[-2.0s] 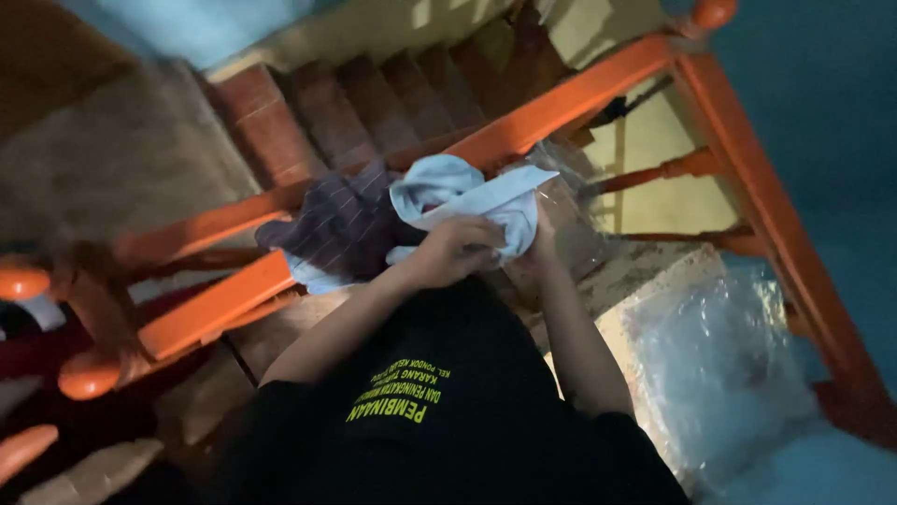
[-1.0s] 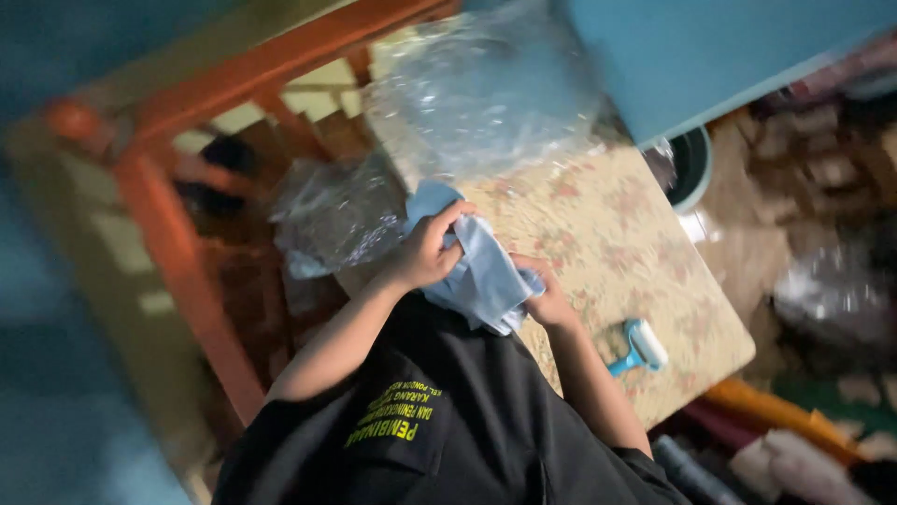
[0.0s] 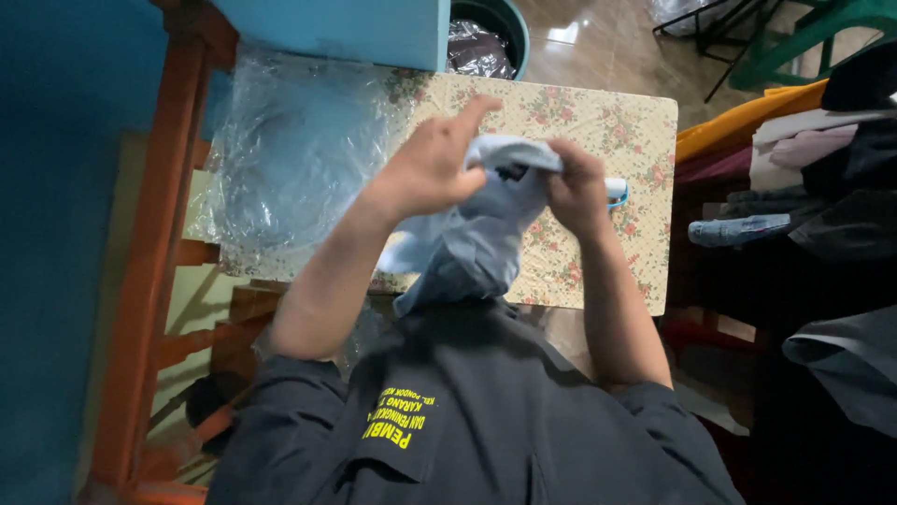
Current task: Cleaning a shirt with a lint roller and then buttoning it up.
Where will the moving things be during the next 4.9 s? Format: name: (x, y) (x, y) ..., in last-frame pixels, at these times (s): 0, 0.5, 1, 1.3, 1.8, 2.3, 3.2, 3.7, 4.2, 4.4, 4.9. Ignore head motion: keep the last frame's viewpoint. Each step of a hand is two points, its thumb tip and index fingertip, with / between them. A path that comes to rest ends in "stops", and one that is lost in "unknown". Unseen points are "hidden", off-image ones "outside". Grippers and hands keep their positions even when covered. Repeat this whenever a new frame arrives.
light blue short-sleeved shirt: (474, 224) (511, 164) (529, 152) (522, 139) (515, 189) (518, 197) (526, 126) (493, 152) (497, 157) (496, 157) (489, 163)
blue-handled lint roller: (615, 192) (615, 192) (615, 192) (615, 192) (615, 192) (615, 192) (615, 192) (615, 192) (629, 209) stops
left hand: (474, 178)/(503, 115) (472, 50)/(494, 35) (405, 74)/(416, 64) (395, 41)/(396, 42) (414, 166)/(429, 150) (402, 201)/(416, 162) (477, 96)/(418, 46) (470, 260)/(458, 244) (473, 198)/(468, 197) (453, 197)/(451, 195) (436, 222)/(434, 216)
right hand: (543, 163)/(529, 150) (603, 107)/(592, 101) (653, 89)/(654, 103) (686, 88)/(668, 77) (620, 207)/(596, 182) (638, 201)/(635, 170) (601, 88)/(634, 32) (586, 243)/(619, 223) (598, 243)/(612, 242) (599, 251)/(632, 241) (505, 267)/(506, 250)

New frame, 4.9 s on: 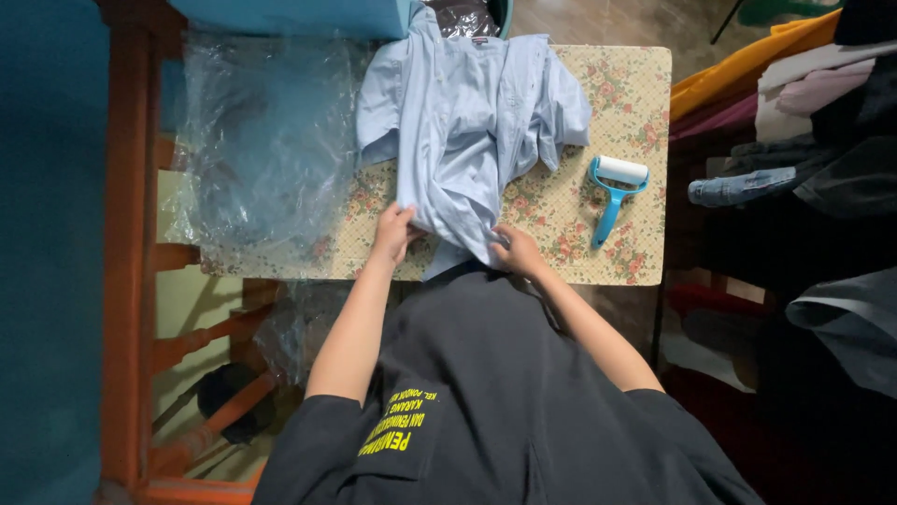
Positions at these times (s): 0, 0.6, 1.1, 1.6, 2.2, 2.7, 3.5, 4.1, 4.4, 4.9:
light blue short-sleeved shirt: (465, 137) (452, 150) (459, 158) (469, 166) (467, 160) (457, 147) (461, 145) (468, 134) stops
left hand: (415, 204)/(413, 198) (372, 224)/(367, 220) (333, 231)/(333, 234) (342, 251)/(323, 253) (399, 229)/(398, 231) (458, 232)/(460, 234) (458, 159)/(452, 153) (515, 122)/(514, 110) (515, 117)/(514, 91) (504, 85)/(496, 75)
right hand: (490, 246)/(491, 228) (485, 194)/(492, 195) (589, 172)/(588, 179) (593, 244)/(598, 242) (563, 219)/(565, 204) (472, 250)/(467, 219) (587, 100)/(590, 102) (610, 120)/(608, 115) (623, 98)/(608, 90) (638, 99)/(626, 101)

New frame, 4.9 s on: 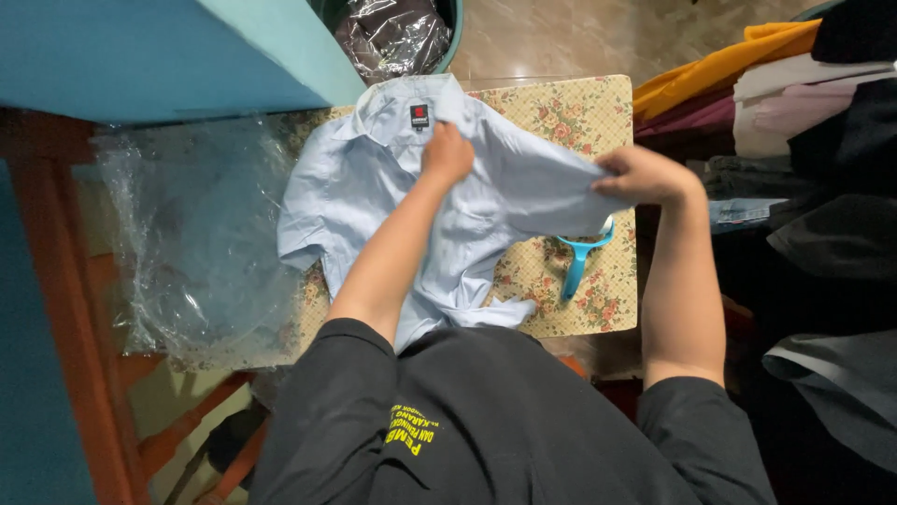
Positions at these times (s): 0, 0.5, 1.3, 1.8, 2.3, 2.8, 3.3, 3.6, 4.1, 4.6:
light blue short-sleeved shirt: (428, 210) (435, 215) (441, 223) (427, 233) (436, 225) (436, 227) (435, 229) (431, 238) stops
left hand: (462, 144)/(452, 133) (440, 171)/(427, 144) (417, 316)/(412, 313) (444, 321)/(431, 299) (438, 320)/(429, 301) (390, 331)/(372, 327) (345, 324)/(346, 323) (343, 335)/(340, 341) (348, 350)/(353, 349) (333, 345)/(336, 348)
right hand: (598, 190)/(587, 187) (555, 173)/(571, 150) (579, 327)/(591, 311) (484, 319)/(488, 307) (521, 309)/(527, 310) (485, 318)/(512, 290) (555, 275)/(556, 274) (543, 295)/(549, 284) (510, 304)/(536, 285) (566, 340)/(566, 349)

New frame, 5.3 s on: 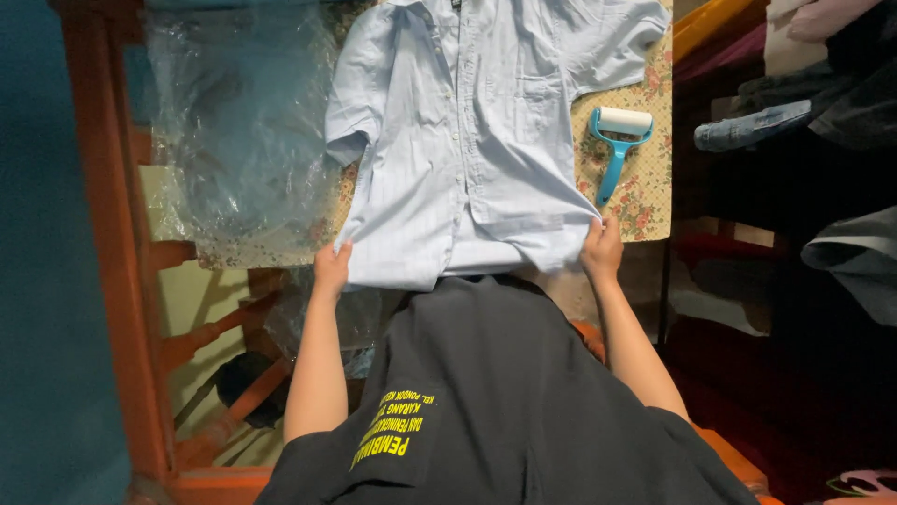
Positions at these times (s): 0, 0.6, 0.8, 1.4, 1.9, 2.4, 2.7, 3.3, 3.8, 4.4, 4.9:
light blue short-sleeved shirt: (465, 137) (467, 144) (467, 146) (464, 140) (461, 129) (459, 124) (459, 120) (458, 119) (453, 120) (456, 125) (456, 135)
left hand: (350, 242)/(349, 254) (364, 263)/(363, 264) (364, 271)/(360, 274) (353, 215)/(339, 211) (287, 122)/(305, 132) (338, 73)/(330, 61) (336, 56)/(331, 45) (312, 63)/(314, 56) (340, 139)/(329, 130) (388, 231)/(359, 207) (361, 229)/(356, 224)
right hand: (595, 218)/(597, 221) (528, 238)/(555, 216) (536, 248)/(534, 240) (477, 234)/(476, 210) (473, 253)/(459, 227) (467, 234)/(462, 219) (471, 223)/(467, 209) (473, 219)/(468, 210) (496, 189)/(498, 178) (542, 214)/(571, 188) (558, 208)/(571, 208)

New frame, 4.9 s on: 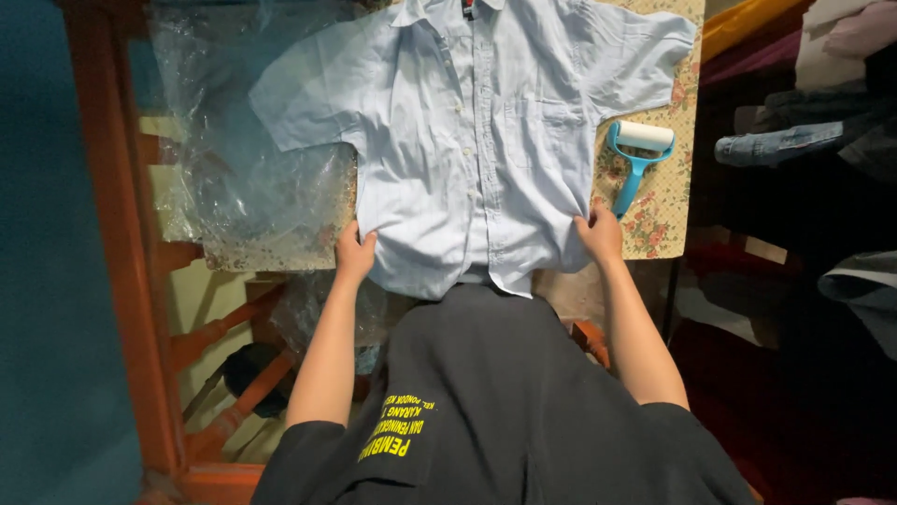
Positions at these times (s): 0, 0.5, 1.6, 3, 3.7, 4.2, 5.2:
light blue short-sleeved shirt: (472, 140) (471, 128) (467, 131) (466, 114) (472, 114) (473, 122) (472, 133)
blue-handled lint roller: (638, 157) (638, 157) (651, 144) (505, 179) (505, 179) (505, 179) (570, 140)
left hand: (372, 234)/(367, 229) (461, 257)/(448, 246) (468, 183)/(456, 169) (501, 99)/(504, 74) (492, 109)/(494, 85) (503, 108)/(500, 92) (475, 223)/(472, 187)
right hand: (574, 219)/(587, 219) (558, 226)/(574, 226) (630, 173)/(648, 167) (621, 116)/(636, 122) (631, 137)/(651, 143) (671, 110)/(688, 95) (555, 185)/(568, 190)

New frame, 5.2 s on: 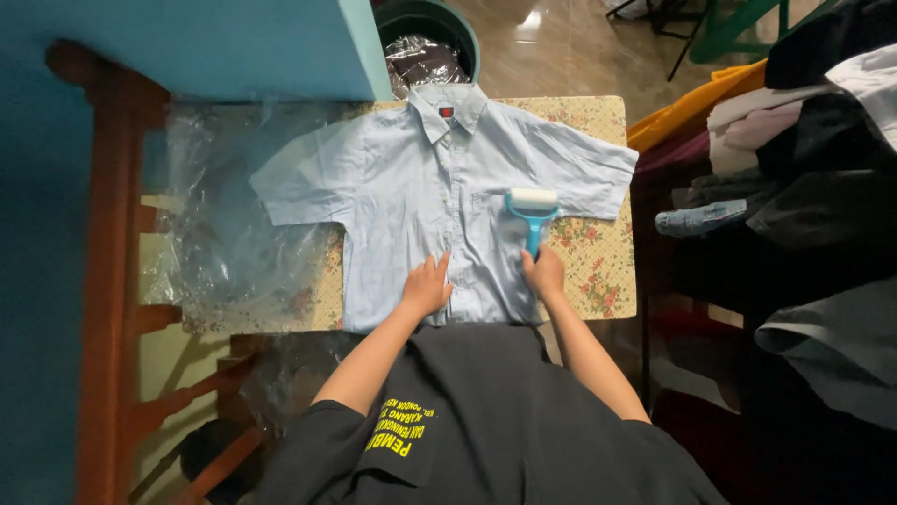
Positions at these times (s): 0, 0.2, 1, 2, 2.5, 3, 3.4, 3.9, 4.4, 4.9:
blue-handled lint roller: (533, 215) (540, 217) (547, 215) (542, 218) (541, 220) (538, 218) (502, 180) (517, 185) (523, 151) (491, 220)
left hand: (450, 287)/(447, 254) (416, 282)/(401, 256) (360, 307)/(356, 309) (404, 236)/(399, 213) (412, 167)/(407, 147) (446, 178)/(447, 157) (461, 270)/(465, 235) (457, 271)/(461, 233) (464, 272)/(455, 238) (465, 304)/(460, 268)
right hand: (521, 253)/(533, 257) (530, 258)/(557, 253) (549, 292)/(556, 296) (534, 247)/(546, 238) (528, 250)/(540, 239) (528, 250)/(540, 238) (500, 208)/(509, 196) (506, 219)/(522, 199) (514, 182)/(524, 169) (489, 253)/(499, 241)

